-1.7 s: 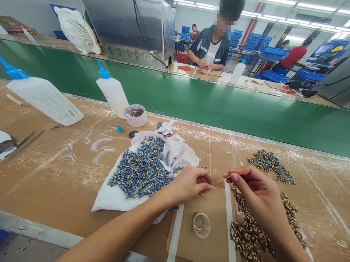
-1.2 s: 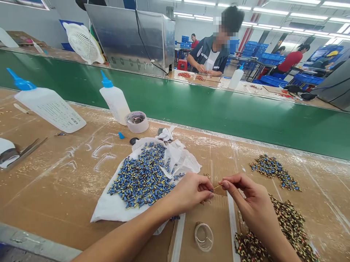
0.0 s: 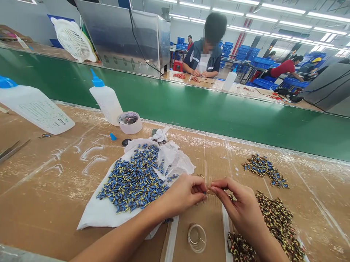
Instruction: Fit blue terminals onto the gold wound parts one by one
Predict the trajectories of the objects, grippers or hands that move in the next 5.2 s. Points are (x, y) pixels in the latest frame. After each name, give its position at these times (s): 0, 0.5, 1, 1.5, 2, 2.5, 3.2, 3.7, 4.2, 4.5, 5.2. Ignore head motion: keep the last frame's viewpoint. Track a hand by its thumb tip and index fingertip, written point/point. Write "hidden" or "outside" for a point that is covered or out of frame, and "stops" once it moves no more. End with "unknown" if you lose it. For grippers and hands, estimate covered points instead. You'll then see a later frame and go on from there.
thin wooden toothpick: (209, 190) (200, 237) (208, 226) (213, 186) (211, 189) (209, 190) (195, 242) (197, 234) stops
small blue terminal: (206, 194) (204, 193) (204, 189) (207, 193) (207, 194) (206, 194) (202, 179) (194, 167) (191, 170) (187, 168) (203, 179)
small gold wound part: hidden hidden hidden hidden hidden hidden hidden (198, 177) (194, 180) (200, 181) (209, 179)
left hand: (206, 198)/(206, 198) (203, 193)/(207, 194) (203, 190)/(206, 191) (207, 196)/(208, 196) (208, 198)/(207, 197) (207, 197)/(207, 197) (202, 182)/(203, 181) (195, 171)/(197, 170) (190, 172)/(194, 171) (188, 169)/(192, 168) (203, 179)/(206, 184)
right hand: (214, 189)/(211, 191) (204, 231)/(203, 236) (212, 219)/(213, 225) (222, 184)/(221, 184) (217, 187)/(216, 188) (215, 189)/(213, 190) (199, 243)/(198, 247) (203, 179)/(197, 171) (200, 184)/(195, 186) (202, 181)/(202, 185) (214, 180)/(210, 182)

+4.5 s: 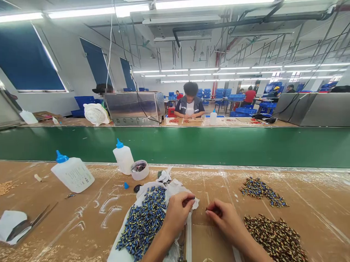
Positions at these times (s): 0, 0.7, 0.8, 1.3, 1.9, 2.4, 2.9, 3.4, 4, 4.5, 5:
small blue terminal: (194, 199) (207, 207) (207, 205) (209, 207) (209, 208) (210, 214) (209, 206) (208, 210) (209, 213) (212, 217) (212, 221)
small gold wound part: (207, 210) (211, 204) (211, 203) (211, 203) (212, 206) (213, 212) (212, 205) (211, 209) (212, 213) (214, 217) (214, 220)
left hand: (194, 200)/(198, 199) (207, 206)/(211, 211) (207, 207)/(212, 212) (208, 208)/(212, 213) (206, 209)/(210, 213) (206, 213)/(209, 221) (207, 208)/(209, 214) (206, 211)/(208, 220) (206, 215)/(207, 225) (208, 223)/(206, 233) (207, 228)/(207, 236)
right hand: (208, 210)/(210, 215) (213, 203)/(213, 207) (213, 204)/(212, 208) (214, 204)/(213, 209) (213, 208)/(214, 212) (213, 215)/(217, 220) (214, 207)/(212, 209) (212, 209)/(210, 211) (213, 210)/(213, 214) (214, 214)/(216, 221) (214, 220)/(218, 227)

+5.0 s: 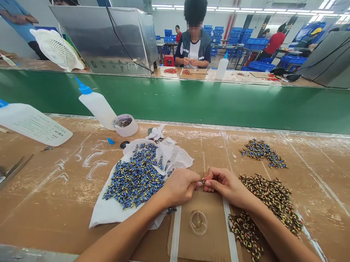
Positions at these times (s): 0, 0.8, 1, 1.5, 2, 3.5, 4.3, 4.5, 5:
small blue terminal: (201, 181) (231, 152) hidden hidden hidden hidden hidden hidden hidden
small gold wound part: (203, 180) (235, 151) hidden hidden hidden hidden hidden hidden hidden
small blue terminal: hidden hidden hidden (159, 165) (164, 165) (197, 173) (198, 181) (199, 178) (203, 176)
left hand: (195, 185)/(194, 192) (179, 162)/(179, 165) (167, 165)/(168, 163) (157, 164)/(157, 167) (158, 168)/(160, 172) (197, 175)/(202, 179) (201, 183)/(206, 187) (199, 180)/(202, 183) (200, 179)/(204, 182)
right hand: (205, 182)/(208, 187) (237, 151)/(235, 156) (262, 142)/(256, 143) (242, 149)/(236, 149) (226, 157)/(223, 161) (210, 178)/(203, 178) (203, 181)/(202, 184) (203, 179)/(204, 184) (207, 179)/(210, 185)

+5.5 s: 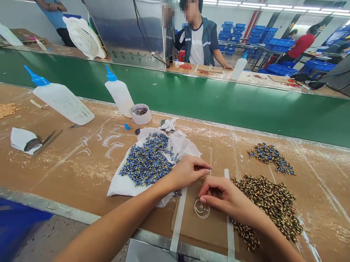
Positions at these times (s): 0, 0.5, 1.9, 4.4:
thin wooden toothpick: (201, 206) (211, 194) (215, 170) hidden
left hand: (209, 172)/(214, 170) (209, 174)/(214, 173) (212, 177)/(213, 178) unknown
right hand: (200, 199)/(203, 202) (211, 188)/(214, 192) (218, 169)/(218, 170) (227, 152)/(225, 153)

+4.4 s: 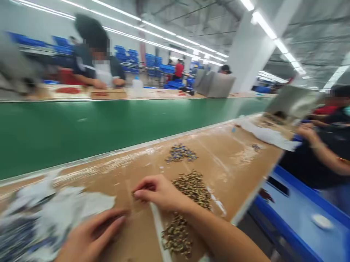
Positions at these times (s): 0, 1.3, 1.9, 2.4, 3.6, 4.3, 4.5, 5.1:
small blue terminal: hidden (122, 226) (123, 229) (124, 233) (122, 229) (119, 233) (152, 176) hidden
small gold wound part: (133, 194) (123, 223) (125, 224) (125, 229) (125, 225) (123, 229) (154, 174) (168, 159)
right hand: (130, 197)/(133, 197) (125, 224)/(123, 225) (126, 227)/(128, 229) (127, 232)/(131, 235) (124, 227)/(129, 231) (122, 228)/(127, 235) (154, 179)/(156, 181) (168, 162)/(168, 161)

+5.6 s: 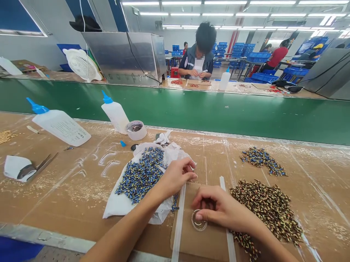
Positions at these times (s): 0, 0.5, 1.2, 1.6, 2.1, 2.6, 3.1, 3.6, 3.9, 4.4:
thin wooden toothpick: (197, 218) (198, 217) (200, 220) (212, 189) (211, 179) (210, 180) (214, 183) (200, 219) (198, 215) (198, 215)
small blue terminal: (196, 173) (200, 180) (206, 181) (208, 184) (207, 184) (207, 185) (207, 187) (204, 184) stops
left hand: (196, 175)/(195, 172) (201, 180)/(203, 181) (205, 182)/(208, 180) (209, 187)/(211, 185) (210, 188)/(210, 187) (209, 189)/(209, 189) (207, 188)/(210, 189) (204, 186)/(208, 186) (204, 185)/(207, 184) (204, 184)/(207, 184)
right hand: (194, 220)/(193, 213) (195, 213)/(193, 210) (200, 219)/(201, 219) (216, 184)/(216, 187) (216, 176)/(216, 178) (213, 178)/(214, 181) (219, 180)/(218, 182) (201, 216)/(199, 220) (228, 178)/(223, 177) (239, 175)/(235, 178)

